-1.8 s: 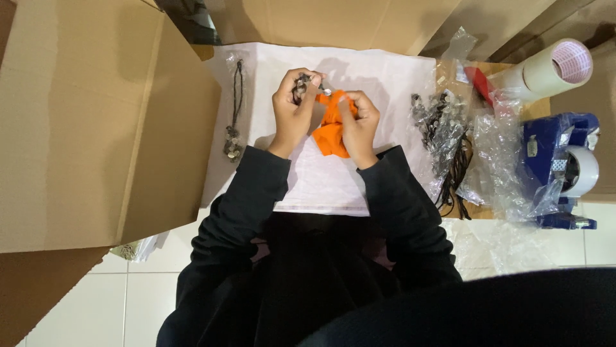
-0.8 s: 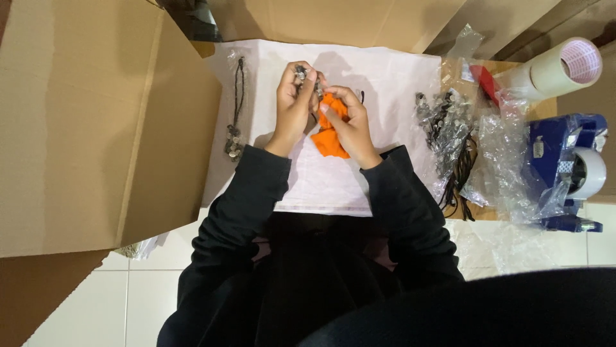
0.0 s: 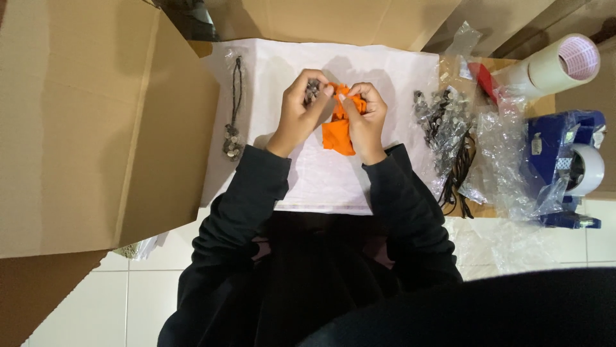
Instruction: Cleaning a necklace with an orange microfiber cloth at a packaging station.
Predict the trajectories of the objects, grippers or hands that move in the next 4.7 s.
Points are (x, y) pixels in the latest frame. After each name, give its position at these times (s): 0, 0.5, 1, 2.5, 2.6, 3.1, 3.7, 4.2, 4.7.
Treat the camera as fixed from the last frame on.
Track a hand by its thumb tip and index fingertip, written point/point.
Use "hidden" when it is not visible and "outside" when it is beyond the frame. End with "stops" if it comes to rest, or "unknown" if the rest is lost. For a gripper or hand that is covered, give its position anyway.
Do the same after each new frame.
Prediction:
beaded necklace with black cord: (314, 92) (322, 91) (317, 95) (323, 103) (322, 102) (324, 99) (323, 102) (319, 102) (320, 94)
left hand: (331, 85)/(328, 83) (330, 86)/(334, 81) (327, 83)/(332, 79) (340, 97)/(339, 85) (338, 97)/(337, 83) (335, 91)/(332, 80) (339, 93)/(340, 85) (336, 94)/(335, 84) (330, 88)/(330, 74)
right hand: (341, 95)/(349, 99) (356, 87)/(364, 85) (343, 92)/(344, 87) (357, 82)/(358, 82) (342, 89)/(342, 86) (365, 84)/(359, 77) (353, 90)/(350, 88) (349, 88)/(337, 86) (373, 79)/(375, 72)

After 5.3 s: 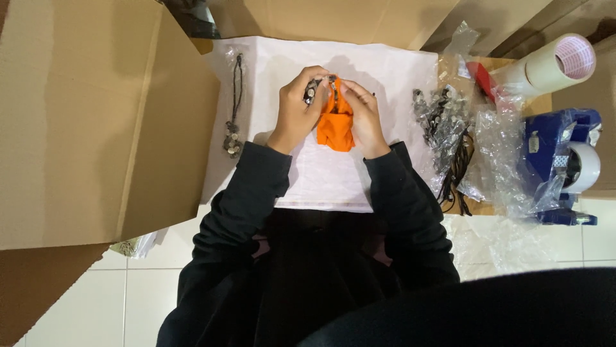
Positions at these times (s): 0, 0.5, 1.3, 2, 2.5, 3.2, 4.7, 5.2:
orange microfiber cloth: (336, 121) (338, 120) (337, 120) (329, 125) (332, 123) (323, 130) (332, 129) (331, 124)
beaded necklace with black cord: (316, 90) (318, 90) (313, 87) (303, 85) (301, 82) (294, 83) (293, 81) (283, 70)
left hand: (326, 80)/(329, 73) (326, 79)/(330, 75) (321, 76)/(325, 75) (307, 72)/(311, 72) (298, 72)/(301, 71) (295, 69)/(298, 68) (295, 69)/(292, 69) (274, 59)/(270, 59)
right hand: (341, 85)/(333, 82) (351, 83)/(341, 85) (351, 85)/(341, 89) (327, 93)/(321, 104) (336, 91)/(338, 83) (316, 110)/(314, 95) (337, 91)/(342, 114) (333, 92)/(324, 97)

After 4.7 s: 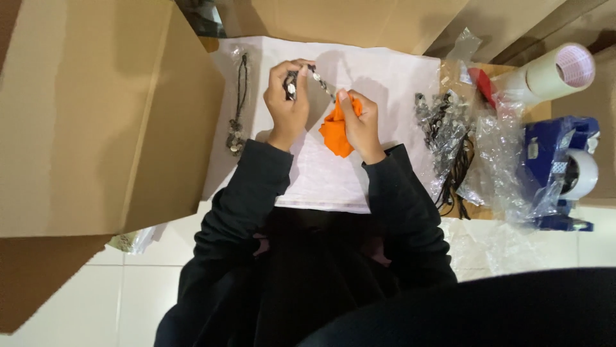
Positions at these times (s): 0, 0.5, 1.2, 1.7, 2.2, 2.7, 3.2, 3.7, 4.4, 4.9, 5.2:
orange microfiber cloth: (337, 130) (336, 125) (328, 127) (324, 131) (343, 109) (344, 112) (347, 112) (340, 117) (352, 113) (355, 114) (345, 111)
beaded necklace with black cord: (300, 81) (291, 70) (302, 80) (290, 82) (312, 91) (319, 94) (323, 96) (321, 96) (326, 97) (324, 95) (321, 95)
left hand: (303, 69)/(300, 69) (283, 58)/(279, 59) (314, 70)/(311, 70) (302, 64)/(295, 70) (339, 84)/(331, 80) (345, 91)/(342, 87) stops
right hand: (343, 92)/(347, 116) (339, 93)/(329, 98) (330, 99)/(330, 107) (318, 112)/(320, 109) (354, 90)/(352, 82) (351, 88)/(346, 84) (366, 81)/(352, 77) (347, 94)/(341, 82) (380, 80)/(366, 80) (380, 90)/(386, 91) (348, 92)/(347, 74)

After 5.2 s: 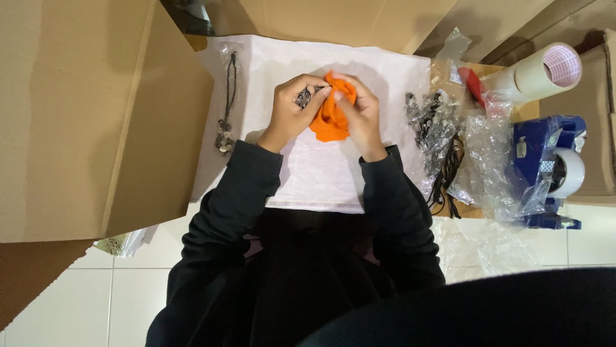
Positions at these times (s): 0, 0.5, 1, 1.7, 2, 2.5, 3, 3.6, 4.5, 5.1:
orange microfiber cloth: (332, 112) (335, 117) (340, 113) (335, 114) (336, 112) (333, 116) (333, 116) (339, 110) (323, 126) (329, 118)
beaded necklace with black cord: (307, 95) (313, 99) (314, 96) (316, 100) (316, 98) (311, 102) (312, 102) (313, 92) (276, 74) (302, 83)
left hand: (330, 87)/(329, 85) (336, 98)/(336, 89) (328, 93)/(331, 89) (333, 95)/(332, 88) (329, 94)/(328, 93) (327, 94)/(328, 96) (327, 95)/(329, 98) (320, 86)/(323, 80) (281, 62)/(283, 62) (298, 79)/(308, 79)
right hand: (334, 93)/(333, 74) (354, 84)/(340, 86) (365, 80)/(352, 78) (347, 88)/(337, 81) (352, 87)/(344, 77) (338, 95)/(328, 86) (339, 94)/(333, 85) (355, 81)/(346, 75) (324, 104)/(323, 117) (336, 89)/(331, 93)

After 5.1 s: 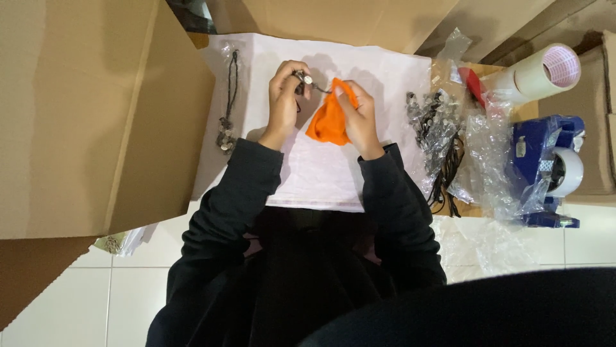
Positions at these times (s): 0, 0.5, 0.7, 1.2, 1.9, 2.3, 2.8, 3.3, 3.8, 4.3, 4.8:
orange microfiber cloth: (330, 117) (338, 111) (339, 112) (347, 108) (329, 110) (328, 111) (329, 115) (324, 117) (327, 105) (327, 115) (320, 116)
beaded necklace with black cord: (303, 82) (311, 90) (311, 92) (317, 96) (312, 92) (309, 91) (311, 93) (299, 77) (311, 92) (313, 94) (293, 77)
left hand: (299, 77)/(310, 78) (324, 78)/(317, 96) (334, 86)/(329, 95) (340, 98)/(335, 96) (335, 93)/(327, 97) (329, 89)/(323, 98) (322, 77)/(323, 93) (299, 67)/(309, 76) (322, 82)/(324, 89) (323, 80)/(326, 91) (293, 67)/(302, 71)
right hand: (338, 88)/(332, 91) (351, 79)/(342, 86) (356, 76)/(345, 85) (383, 72)/(364, 69) (333, 90)/(325, 75) (331, 90)/(328, 84) (331, 89)/(332, 102) (331, 92)/(332, 106) (333, 94)/(328, 72) (334, 91)/(331, 102) (325, 100)/(330, 114)

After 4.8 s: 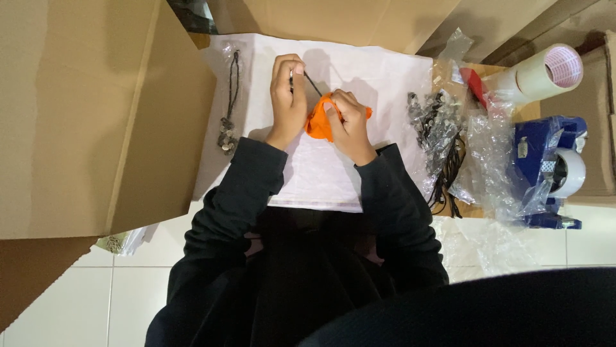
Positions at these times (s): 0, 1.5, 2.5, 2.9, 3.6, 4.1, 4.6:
orange microfiber cloth: (322, 118) (327, 115) (343, 99) (335, 108) (329, 119) (333, 123) (335, 124)
beaded necklace with black cord: (295, 79) (268, 66) (316, 95) (311, 94) (276, 73) (258, 68) (252, 68)
left hand: (295, 68)/(305, 73) (249, 53)/(260, 57) (335, 85)/(338, 86) (327, 79)/(331, 85) (277, 58)/(289, 59) (256, 53)/(268, 53) (249, 50)/(263, 52)
right hand: (328, 102)/(332, 116) (336, 96)/(334, 107) (337, 92)/(336, 74) (333, 91)/(334, 108) (325, 102)/(337, 120) (332, 105)/(342, 123) (330, 100)/(339, 124)

